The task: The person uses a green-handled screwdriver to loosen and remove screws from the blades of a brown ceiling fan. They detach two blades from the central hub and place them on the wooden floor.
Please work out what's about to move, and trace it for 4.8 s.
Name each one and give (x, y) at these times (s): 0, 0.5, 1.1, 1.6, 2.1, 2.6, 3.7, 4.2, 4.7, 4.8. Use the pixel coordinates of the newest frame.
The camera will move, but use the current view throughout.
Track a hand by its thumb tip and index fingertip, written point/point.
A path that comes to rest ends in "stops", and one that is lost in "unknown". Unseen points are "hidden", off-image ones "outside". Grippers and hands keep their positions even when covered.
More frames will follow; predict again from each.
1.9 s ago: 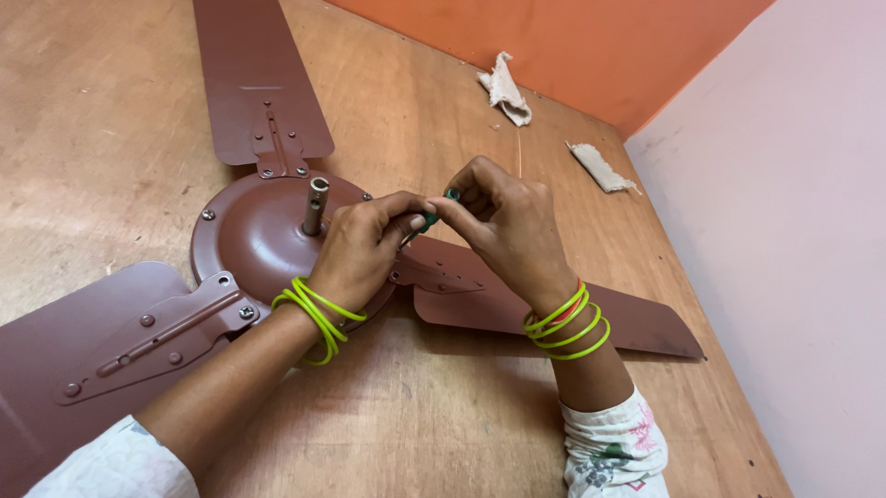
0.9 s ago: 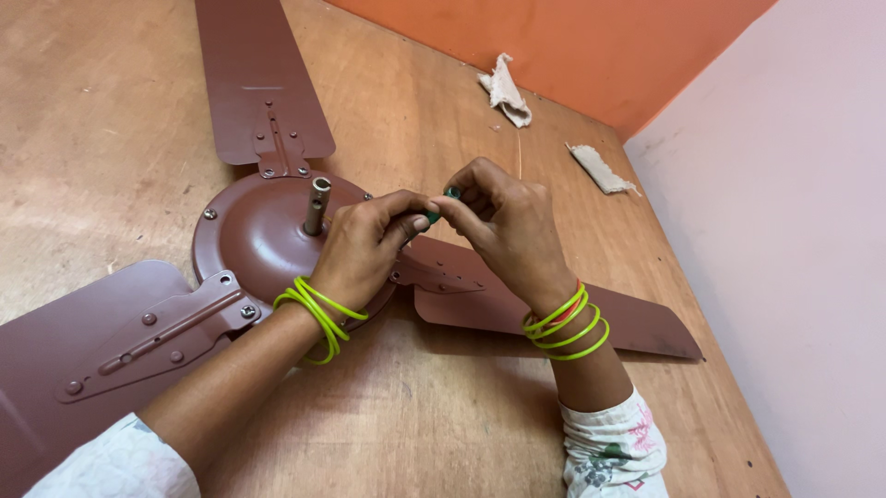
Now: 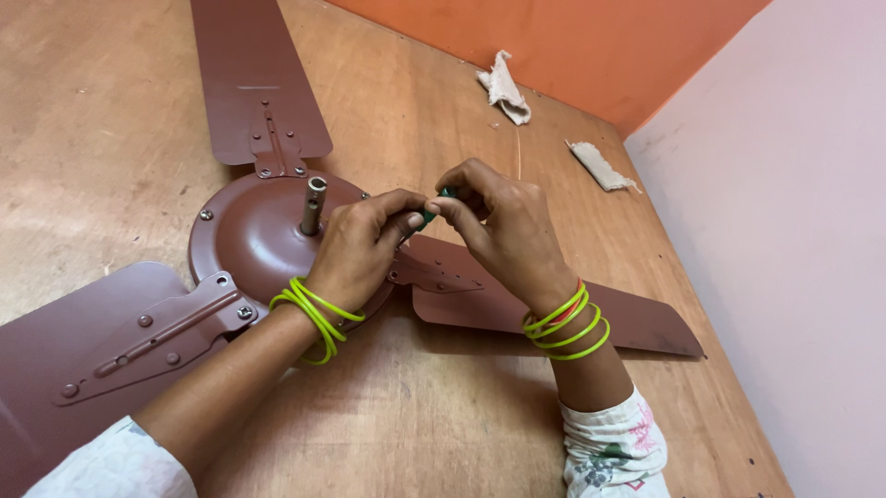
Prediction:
right hand: (435, 200)/(449, 192) (451, 204)/(443, 198) (438, 198)/(451, 186) (433, 205)/(431, 175) (463, 203)/(445, 208) (433, 197)/(454, 190) (452, 197)/(432, 184) (453, 200)/(433, 190) (430, 189)/(447, 184) (440, 198)/(442, 191)

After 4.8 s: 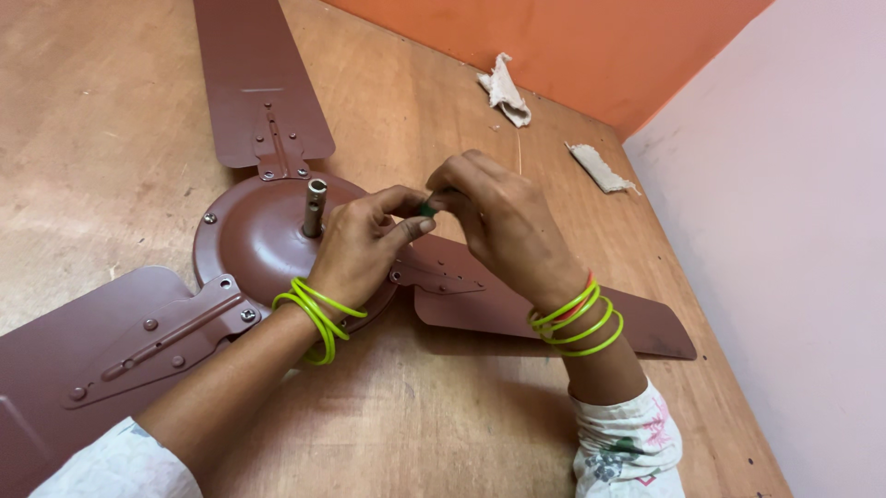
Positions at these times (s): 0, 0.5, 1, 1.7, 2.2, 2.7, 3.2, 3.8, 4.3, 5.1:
green-handled screwdriver: (426, 209) (432, 210) (431, 197) (431, 203) (427, 208) (430, 209) (431, 207) (432, 208) (440, 195) (432, 206)
right hand: (443, 198)/(445, 191) (440, 194)/(457, 186) (432, 208)/(436, 169) (451, 181)/(446, 159) (453, 198)/(438, 196) (448, 205)/(439, 199) (440, 184)/(449, 180) (441, 191)/(455, 184) (435, 201)/(451, 182) (443, 194)/(442, 185)

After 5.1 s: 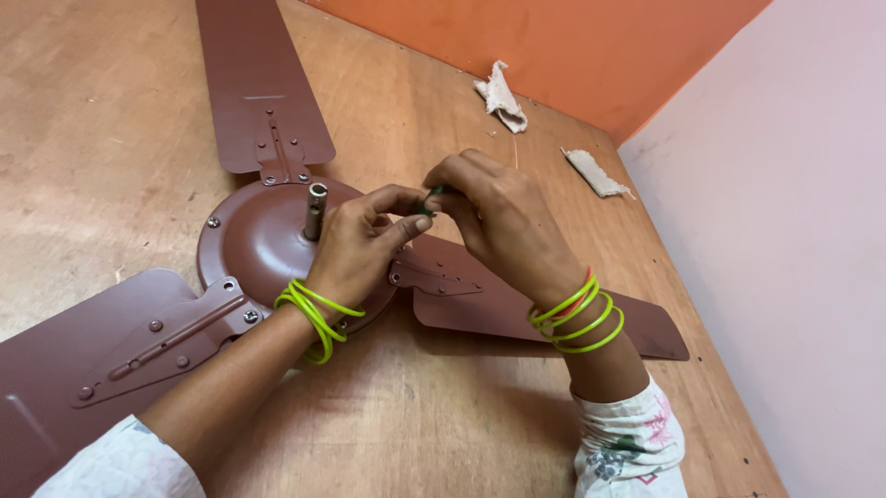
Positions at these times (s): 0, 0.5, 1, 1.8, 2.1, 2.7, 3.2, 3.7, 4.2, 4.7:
green-handled screwdriver: (428, 209) (435, 191) (432, 202) (427, 210) (420, 207) (422, 207) (426, 208) (430, 208) (434, 210) (437, 195)
right hand: (438, 197)/(437, 188) (431, 199)/(441, 175) (446, 210)/(431, 179) (431, 195)/(450, 188) (456, 206)/(432, 205) (467, 201)/(436, 207) (440, 197)/(428, 200) (445, 202)/(429, 190) (447, 203)/(435, 198) (432, 202)/(435, 173)

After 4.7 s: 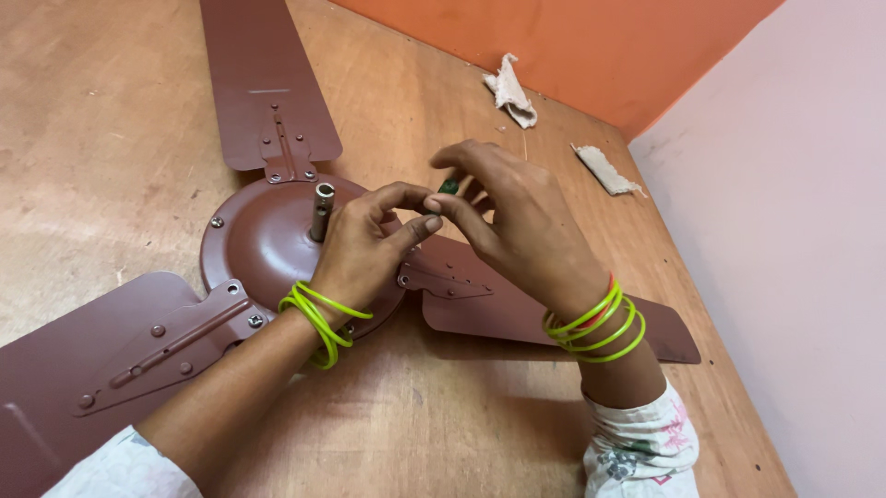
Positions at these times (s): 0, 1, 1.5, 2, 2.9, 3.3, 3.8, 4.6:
green-handled screwdriver: (444, 192) (418, 186) (406, 178) (411, 178) stops
brown fan blade: (522, 307) (522, 307) (522, 307) (522, 307) (550, 289) (586, 270) (588, 269) (604, 261)
small metal screw: (414, 248) (414, 248) (433, 228) (444, 216) (436, 213) stops
left hand: (438, 221)/(437, 203) (418, 197)/(412, 184) (411, 187)/(402, 179) (411, 188)/(403, 177) stops
right hand: (439, 199)/(443, 170) (460, 192)/(451, 147) (410, 246)/(416, 243) (445, 214)/(440, 209) (473, 290)/(439, 248) (505, 239)/(485, 201) (478, 250)/(490, 208) (370, 195)/(359, 187)

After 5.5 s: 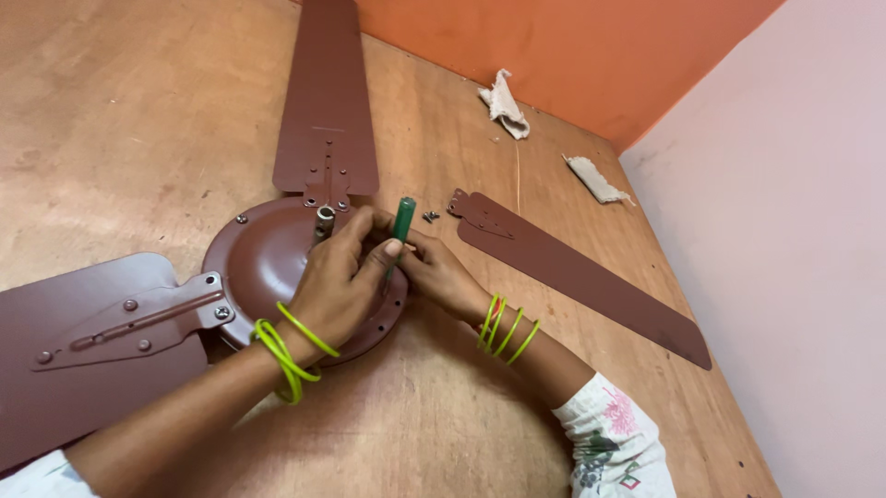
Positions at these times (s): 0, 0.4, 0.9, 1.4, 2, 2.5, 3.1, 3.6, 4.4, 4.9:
green-handled screwdriver: (400, 230) (387, 240) (377, 247) (407, 373) (349, 395) (376, 343) (443, 257) (437, 260) (442, 253) (442, 251)
brown ceiling fan with hub and blades: (299, 277) (302, 280) (301, 280) (291, 275) (280, 268) stops
left hand: (399, 241)/(393, 233) (384, 250)/(380, 245) (372, 258)/(369, 262) (373, 378)/(395, 353) (308, 388)/(343, 364) (345, 341)/(372, 309) (430, 272)/(432, 238) (412, 248)/(428, 232) (419, 271)/(426, 249) (418, 271)/(422, 250)
right hand: (385, 241)/(366, 217) (419, 283)/(401, 259) (479, 235)/(464, 194) (486, 261)/(463, 224) (487, 324)/(461, 291) (458, 330)/(459, 277) (446, 265)/(455, 238) (448, 260)/(456, 234) (429, 259)/(451, 251) (429, 259)/(451, 251)

